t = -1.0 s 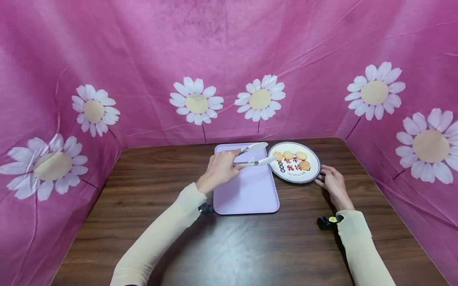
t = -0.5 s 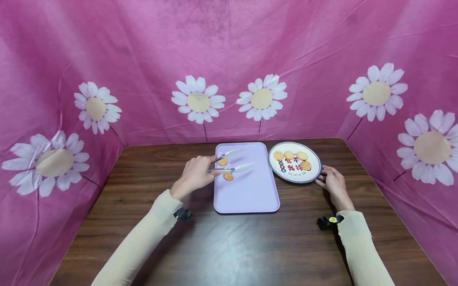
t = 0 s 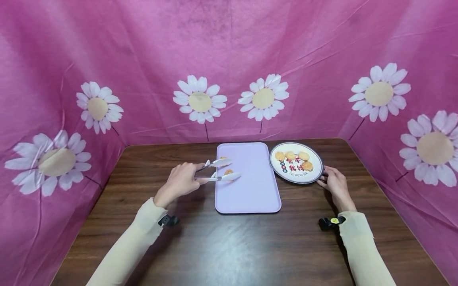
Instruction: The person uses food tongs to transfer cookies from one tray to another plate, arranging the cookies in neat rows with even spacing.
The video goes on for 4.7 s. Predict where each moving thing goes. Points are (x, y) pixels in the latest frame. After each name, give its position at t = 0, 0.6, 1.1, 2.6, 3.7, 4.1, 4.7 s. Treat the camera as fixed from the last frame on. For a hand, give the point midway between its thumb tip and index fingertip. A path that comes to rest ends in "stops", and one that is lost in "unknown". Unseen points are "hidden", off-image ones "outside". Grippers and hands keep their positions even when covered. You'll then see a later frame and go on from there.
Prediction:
white-tipped food tongs: (213, 171) (210, 176) (210, 175) (235, 173) (243, 168) (259, 165) (275, 167)
round golden cookie: (229, 173) (229, 173) (230, 172) (250, 171) (261, 166) (278, 162) (289, 164)
left hand: (210, 174) (205, 179) (208, 180) (233, 176) (240, 173) (256, 168) (271, 172)

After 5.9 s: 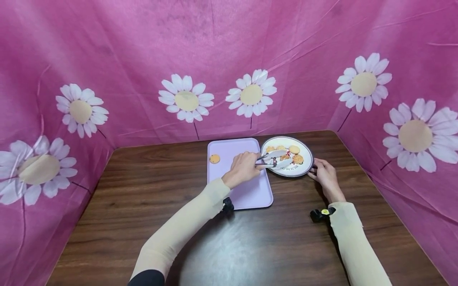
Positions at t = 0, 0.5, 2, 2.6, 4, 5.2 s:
white-tipped food tongs: (270, 160) (268, 157) (201, 159) (205, 163) (208, 162) (254, 161)
round golden cookie: (215, 159) (215, 159) (215, 159) (220, 159) (225, 156) (270, 157)
left hand: (267, 166) (261, 163) (199, 166) (202, 170) (206, 167) (251, 167)

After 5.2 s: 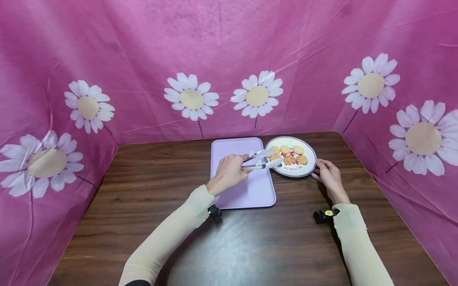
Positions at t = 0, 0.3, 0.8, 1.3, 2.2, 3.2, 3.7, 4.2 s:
white-tipped food tongs: (258, 160) (259, 161) (261, 161) (257, 159) (196, 154) (173, 163) (173, 166) (172, 167)
left hand: (255, 167) (256, 167) (258, 168) (254, 165) (196, 157) (171, 171) (170, 174) (168, 166)

